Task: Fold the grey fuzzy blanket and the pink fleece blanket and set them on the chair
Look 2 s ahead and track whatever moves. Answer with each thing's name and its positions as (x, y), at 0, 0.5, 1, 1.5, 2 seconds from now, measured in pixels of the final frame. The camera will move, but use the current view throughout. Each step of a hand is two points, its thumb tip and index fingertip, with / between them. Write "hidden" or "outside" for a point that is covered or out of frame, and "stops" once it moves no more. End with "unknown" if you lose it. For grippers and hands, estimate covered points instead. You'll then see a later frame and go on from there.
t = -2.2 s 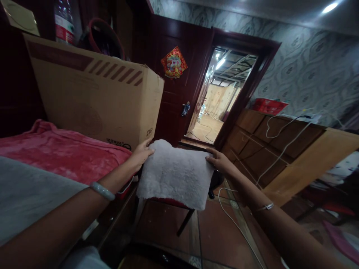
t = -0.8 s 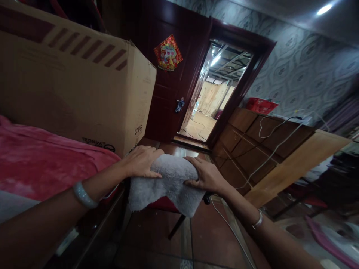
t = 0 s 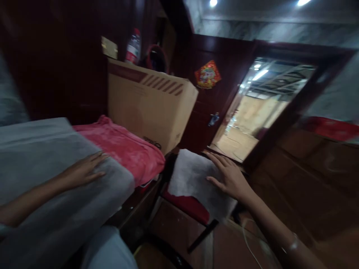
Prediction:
small folded grey fuzzy cloth: (201, 182) (171, 178) (171, 178) hidden hidden
grey fuzzy blanket with pale border: (50, 172) (50, 172) outside outside outside
left hand: (104, 172)/(107, 158) outside outside outside outside
right hand: (205, 178)/(204, 154) (62, 221)/(47, 194) (36, 213)/(28, 197) (76, 182)/(80, 171) (32, 195)/(38, 179)

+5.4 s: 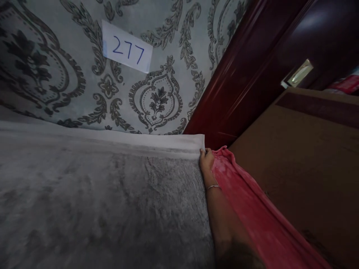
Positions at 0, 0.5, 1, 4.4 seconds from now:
grey fuzzy blanket with pale border: (90, 202) (91, 200) (102, 203) outside
right hand: (201, 150)/(201, 151) (198, 154)/(198, 155) (164, 158)/(164, 144) outside/(178, 257)

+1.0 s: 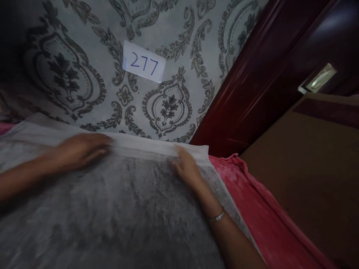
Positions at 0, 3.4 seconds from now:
grey fuzzy blanket with pale border: (115, 202) outside
left hand: (111, 157)/(116, 146) outside
right hand: (173, 162)/(174, 148) outside/(186, 266)

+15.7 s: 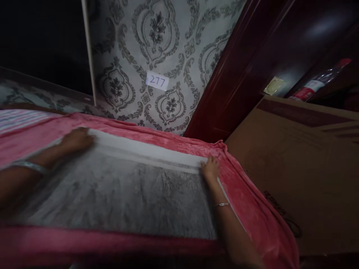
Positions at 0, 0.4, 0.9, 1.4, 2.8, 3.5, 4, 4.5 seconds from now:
grey fuzzy blanket with pale border: (132, 185) (130, 186) (134, 185) (133, 181) (130, 183) (130, 186) (139, 192) (141, 186)
right hand: (201, 162)/(205, 157) (153, 165)/(153, 156) (198, 166)/(200, 161) (196, 165)/(199, 161) (195, 207)/(194, 193) (152, 216)/(151, 196) (157, 210)/(154, 193) (157, 176)/(159, 166)

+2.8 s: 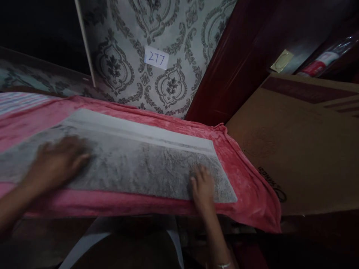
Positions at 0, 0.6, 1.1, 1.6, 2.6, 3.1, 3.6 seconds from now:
grey fuzzy blanket with pale border: (135, 158) (135, 162) (143, 167) (144, 163) (133, 158) stops
left hand: (101, 160)/(104, 148) (119, 186)/(122, 167) (21, 163)/(14, 152) (114, 141)/(113, 132) unknown
right hand: (193, 178)/(193, 168) (156, 185)/(154, 170) (160, 181)/(157, 168) (158, 155)/(160, 146) (179, 144)/(181, 138) (200, 146)/(204, 142) (179, 140)/(179, 134)

